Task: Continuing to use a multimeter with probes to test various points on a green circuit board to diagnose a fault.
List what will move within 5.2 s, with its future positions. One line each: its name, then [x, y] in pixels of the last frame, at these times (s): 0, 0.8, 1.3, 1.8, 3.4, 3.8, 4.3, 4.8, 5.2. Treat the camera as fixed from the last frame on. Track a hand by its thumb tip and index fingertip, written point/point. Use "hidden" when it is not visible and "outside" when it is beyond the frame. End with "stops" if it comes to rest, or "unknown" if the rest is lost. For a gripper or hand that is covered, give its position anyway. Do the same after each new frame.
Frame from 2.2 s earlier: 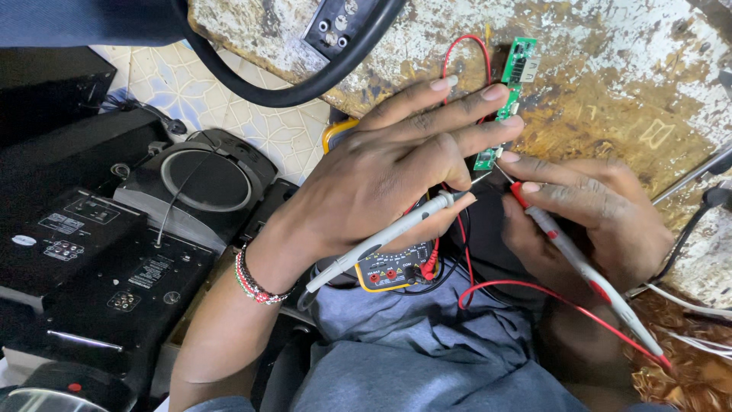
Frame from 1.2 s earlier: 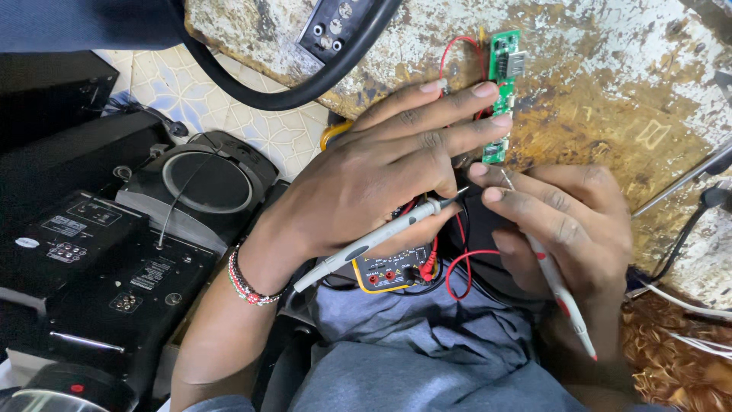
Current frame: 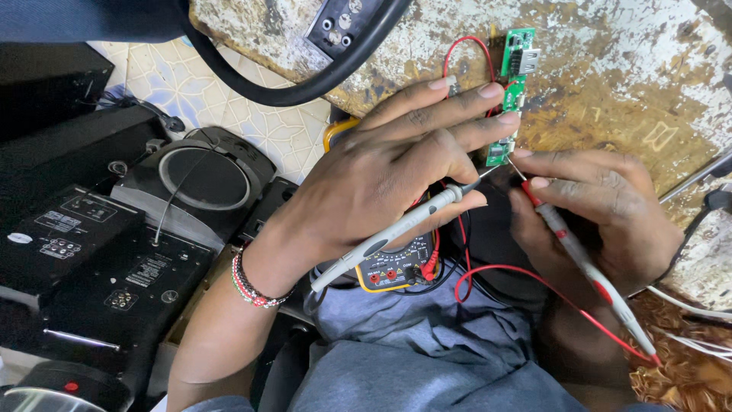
grey and red multimeter probe: [583, 261] hidden hidden hidden [690, 385] [595, 260] [607, 258] stops
left hand: [485, 194]/[483, 166] [480, 189]/[465, 181] [481, 193]/[473, 185] [481, 196]/[472, 183] [487, 186]/[469, 183] [484, 182]/[465, 179] stops

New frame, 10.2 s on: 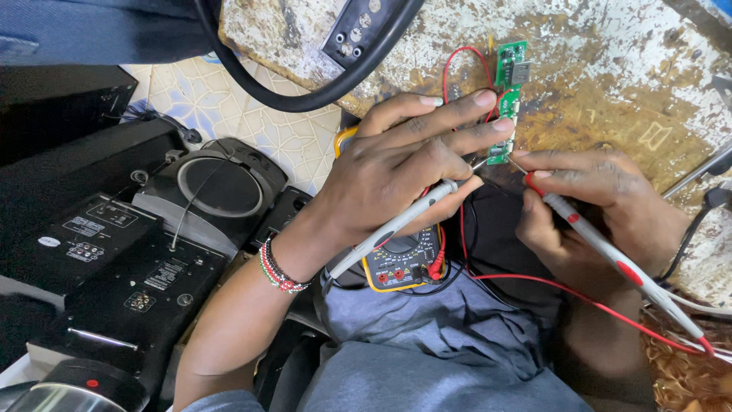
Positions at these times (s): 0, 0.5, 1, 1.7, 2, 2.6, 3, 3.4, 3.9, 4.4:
left hand: [480, 167]/[476, 173] [478, 170]/[475, 171] [474, 169]/[469, 165] [482, 185]/[470, 166] [487, 181]/[475, 164] [482, 169]/[477, 166] [482, 167]/[487, 155] stops
right hand: [530, 203]/[529, 174] [529, 199]/[528, 174] [532, 199]/[529, 176] [530, 190]/[529, 173] [528, 194]/[530, 174] [530, 190]/[535, 173] [529, 186]/[528, 171] [528, 191]/[532, 173] stops

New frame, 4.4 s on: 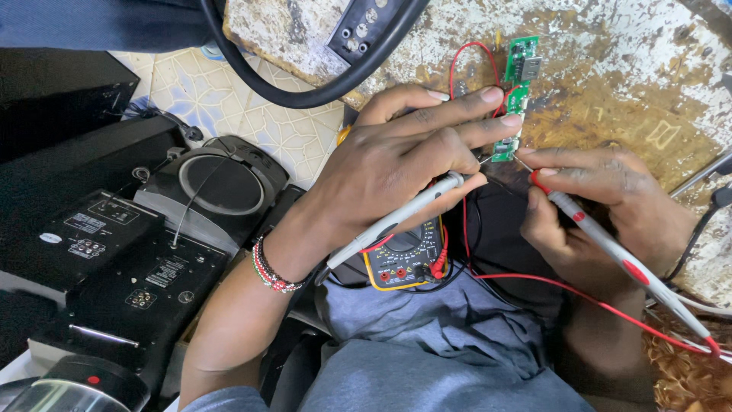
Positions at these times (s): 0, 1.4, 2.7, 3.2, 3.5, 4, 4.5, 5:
green circuit board: [517, 98] [511, 100] [504, 208] [481, 264] [477, 269] [474, 272] [486, 164] [476, 151]
grey and black multimeter probe: [403, 213] [402, 210] [381, 257] [362, 316] [358, 328] [355, 331] [384, 234] [373, 195]
grey and red multimeter probe: [612, 247] [637, 249] [596, 248] [569, 303] [567, 307] [562, 310] [581, 223] [595, 209]
left hand: [484, 168]/[493, 151] [489, 191]/[478, 167] [484, 264]/[468, 233] [469, 338]/[448, 293] [468, 344]/[447, 300] [464, 347]/[444, 302] [477, 205]/[456, 183] [464, 183]/[444, 159]
right hand: [533, 192]/[538, 174] [572, 180]/[578, 173] [525, 228]/[551, 197] [490, 281]/[507, 241] [482, 284]/[501, 245] [481, 289]/[501, 248] [500, 181]/[532, 146] [525, 158]/[552, 133]

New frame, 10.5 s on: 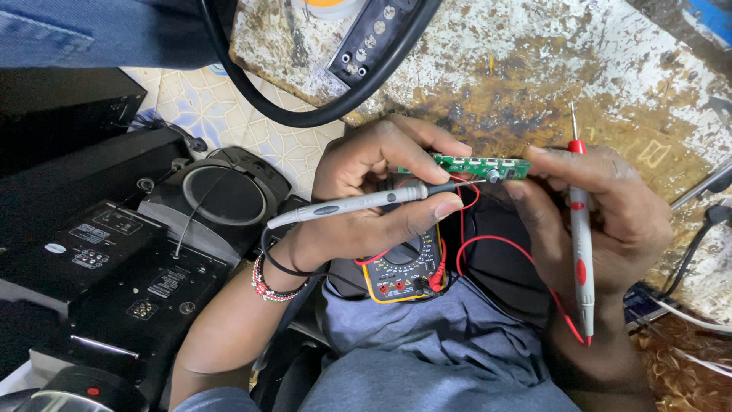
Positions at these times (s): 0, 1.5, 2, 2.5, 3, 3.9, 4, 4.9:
green circuit board: [464, 166] [463, 167] [464, 166] [464, 167] [464, 167] [462, 167] [462, 166] [503, 149]
grey and red multimeter probe: [581, 227] [580, 226] [580, 226] [580, 226] [581, 226] [579, 226] [580, 226] [602, 239]
right hand: [513, 177]/[539, 153] [514, 180]/[536, 152] [514, 179]/[539, 152] [515, 181]/[540, 153] [513, 176]/[539, 154] [513, 179]/[539, 153] [513, 179]/[538, 154] [545, 175]/[577, 160]

